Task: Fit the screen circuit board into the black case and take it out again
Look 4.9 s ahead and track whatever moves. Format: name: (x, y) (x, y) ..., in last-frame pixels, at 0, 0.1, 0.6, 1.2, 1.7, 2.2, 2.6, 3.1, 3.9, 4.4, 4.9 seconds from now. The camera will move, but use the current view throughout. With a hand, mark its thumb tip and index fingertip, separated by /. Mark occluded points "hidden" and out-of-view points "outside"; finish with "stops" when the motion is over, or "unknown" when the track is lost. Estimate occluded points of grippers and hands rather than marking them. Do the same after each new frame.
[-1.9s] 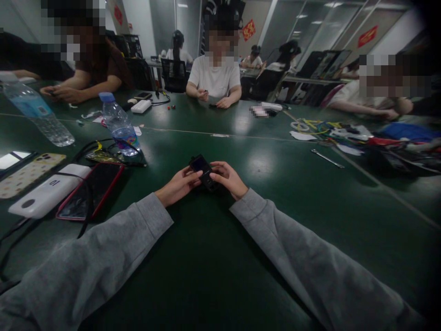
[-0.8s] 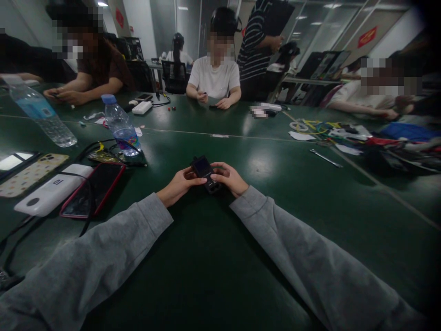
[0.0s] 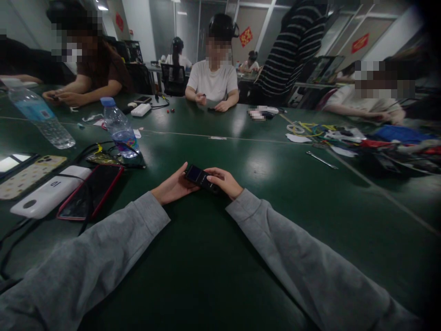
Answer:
black plastic case: (202, 178) (202, 178) (204, 175) (203, 177) (211, 174) (228, 166) (222, 170) (231, 162) (202, 178) (204, 176) (209, 178)
left hand: (188, 163)/(198, 171) (188, 164)/(198, 170) (190, 166)/(200, 170) (188, 164)/(198, 169) (189, 167)/(198, 170) (188, 165)/(197, 169) (189, 165)/(198, 168) (187, 164)/(196, 168) (190, 165)/(198, 170) (197, 177)/(198, 164) (198, 178)/(200, 165)
right hand: (206, 178)/(203, 172) (206, 176)/(203, 171) (205, 178)/(206, 167) (201, 185)/(202, 167) (208, 185)/(215, 164) (227, 171)/(234, 158) (221, 174)/(227, 162) (228, 172)/(236, 154) (205, 190)/(202, 169) (209, 181)/(211, 171) (215, 179)/(217, 168)

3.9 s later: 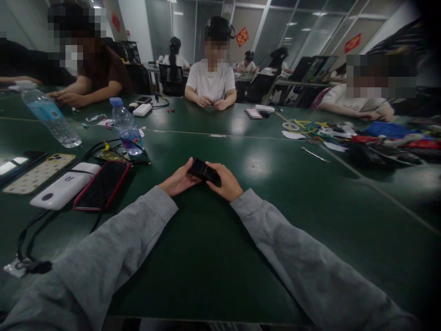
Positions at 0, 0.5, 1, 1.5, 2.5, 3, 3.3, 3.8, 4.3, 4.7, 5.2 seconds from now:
black plastic case: (205, 172) (207, 170) (212, 172) (210, 172) (211, 172) (213, 167) stops
left hand: (194, 160)/(201, 165) (200, 171)/(200, 160) (202, 172)/(203, 160) (205, 172)/(205, 162) (201, 166)/(204, 168) (203, 168)/(204, 165) (204, 175)/(201, 163) stops
right hand: (208, 183)/(205, 164) (212, 174)/(213, 166) (217, 173)/(219, 163) (219, 169)/(219, 163) (218, 169)/(216, 165) (222, 165)/(220, 166) (220, 167)/(219, 164) (217, 172)/(219, 166) stops

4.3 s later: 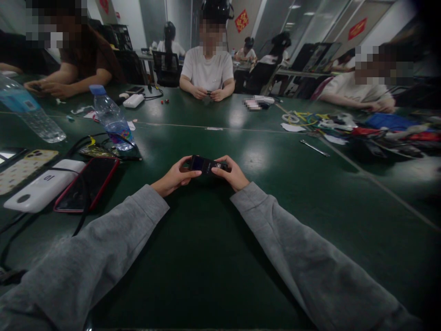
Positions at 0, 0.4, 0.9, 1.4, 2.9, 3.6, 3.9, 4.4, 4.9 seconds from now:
left hand: (200, 174)/(198, 157) (201, 173)/(197, 157) (200, 172)/(197, 156) (200, 172)/(198, 156) (200, 173)/(198, 156) (199, 172)/(197, 156) (196, 166)/(198, 157) (191, 158)/(198, 158) (192, 159)/(197, 157)

